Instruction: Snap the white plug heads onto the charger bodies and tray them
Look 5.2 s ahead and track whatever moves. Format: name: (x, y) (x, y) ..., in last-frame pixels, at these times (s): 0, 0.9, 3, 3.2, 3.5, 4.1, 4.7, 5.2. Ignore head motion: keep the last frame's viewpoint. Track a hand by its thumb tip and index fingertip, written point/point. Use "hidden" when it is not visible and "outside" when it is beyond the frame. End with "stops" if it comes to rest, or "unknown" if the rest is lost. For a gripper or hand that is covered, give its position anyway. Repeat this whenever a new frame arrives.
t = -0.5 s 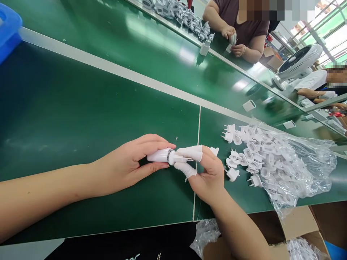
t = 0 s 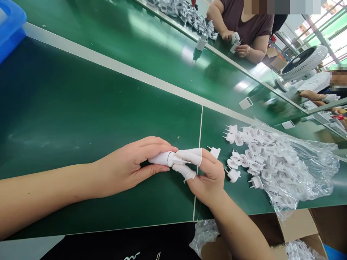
white charger body: (160, 159) (169, 161) hidden hidden hidden hidden hidden hidden
white charger body: (246, 103) (246, 103) (246, 103) (246, 103) (246, 103) (246, 103) (178, 106) (162, 153)
white two-pin plug head: (215, 152) hidden hidden hidden hidden (218, 145) (235, 158) (191, 155)
left hand: (164, 164)/(176, 152) (174, 175)/(181, 160) unknown

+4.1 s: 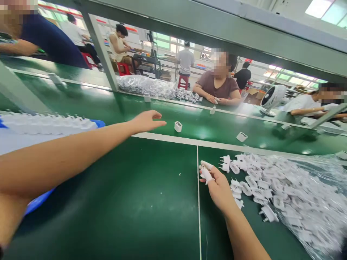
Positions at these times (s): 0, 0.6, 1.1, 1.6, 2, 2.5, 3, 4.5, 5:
white charger body: (178, 127) (165, 152) (163, 183) (160, 188) (159, 188) (159, 191) (160, 194) outside outside
white two-pin plug head: (205, 173) (197, 175) (180, 183) (172, 190) (172, 190) (172, 192) (172, 194) outside outside
left hand: (161, 120)/(158, 116) (162, 147)/(168, 146) (170, 191)/(168, 183) (169, 199)/(173, 194) (169, 197)/(173, 192) (168, 200)/(175, 194) (167, 202)/(174, 202) outside (7, 107)/(11, 115)
right hand: (201, 173)/(197, 164) (195, 176)/(196, 167) (179, 188)/(182, 177) (173, 193)/(171, 188) (175, 192)/(172, 188) (173, 194)/(171, 190) (175, 196)/(171, 193) (212, 168)/(226, 163) (221, 174)/(223, 169)

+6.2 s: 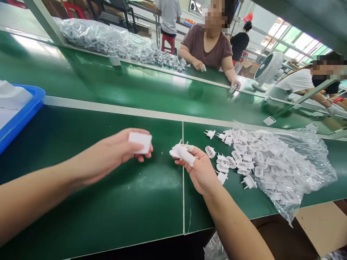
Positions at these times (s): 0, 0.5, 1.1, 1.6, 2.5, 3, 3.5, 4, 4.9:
white charger body: (140, 142) (142, 170) (139, 172) (139, 178) (95, 135) (36, 124) (89, 143) (122, 158) (125, 169)
white two-pin plug head: (177, 152) (156, 163) (148, 170) (150, 173) (98, 119) (52, 103) (99, 126) (126, 146) (127, 176)
left hand: (148, 140)/(150, 135) (147, 174)/(157, 165) (146, 175)/(155, 167) (142, 180)/(154, 169) (107, 132)/(121, 130) (69, 115)/(74, 113) (101, 132)/(110, 125) (123, 159)/(132, 148) (121, 173)/(127, 163)
right hand: (175, 151)/(176, 147) (157, 166)/(157, 156) (157, 171)/(150, 166) (159, 173)/(149, 170) (153, 179)/(151, 159) (173, 116)/(173, 96) (170, 117)/(176, 109) (133, 171)/(134, 144) (138, 169)/(128, 160)

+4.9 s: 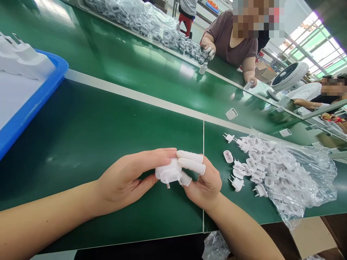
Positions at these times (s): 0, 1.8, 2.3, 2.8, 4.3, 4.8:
white charger body: (232, 114) (232, 114) (232, 114) (232, 114) (167, 162) (167, 168)
white two-pin plug head: (228, 157) hidden (222, 155) (222, 146) (181, 162) (178, 167)

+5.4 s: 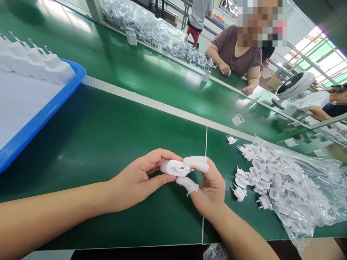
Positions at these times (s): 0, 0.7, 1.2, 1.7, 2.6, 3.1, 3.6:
white charger body: (169, 168) (168, 176) (162, 185) (163, 183) (159, 184) (163, 177) (162, 179)
white two-pin plug head: (182, 169) (180, 183) (169, 192) (172, 190) (168, 186) (174, 173) (171, 177)
left hand: (176, 176)/(180, 163) (161, 180)/(183, 166) (163, 169)/(183, 176) (163, 172)/(183, 174) (169, 159)/(180, 177) (168, 182)/(181, 173) (172, 181)/(181, 177)
right hand: (180, 175)/(183, 166) (184, 181)/(182, 176) (177, 189)/(174, 183) (178, 187)/(181, 182) (172, 192)/(184, 178) (173, 183)/(188, 171) (171, 186)/(186, 175)

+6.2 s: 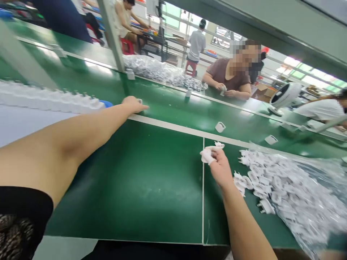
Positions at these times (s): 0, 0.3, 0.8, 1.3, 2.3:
white charger body: (139, 103) (154, 107) (169, 167) (165, 171) (165, 172)
white two-pin plug head: (206, 155) (197, 164) (187, 163) (177, 170) (177, 171)
left hand: (153, 97)/(150, 103) (161, 112)/(157, 106) (173, 171)/(175, 166) (171, 177)/(175, 172) (170, 176)/(175, 173)
right hand: (204, 152)/(204, 151) (185, 174)/(190, 157) (184, 167)/(188, 161) (178, 175)/(178, 168) (179, 174)/(177, 171)

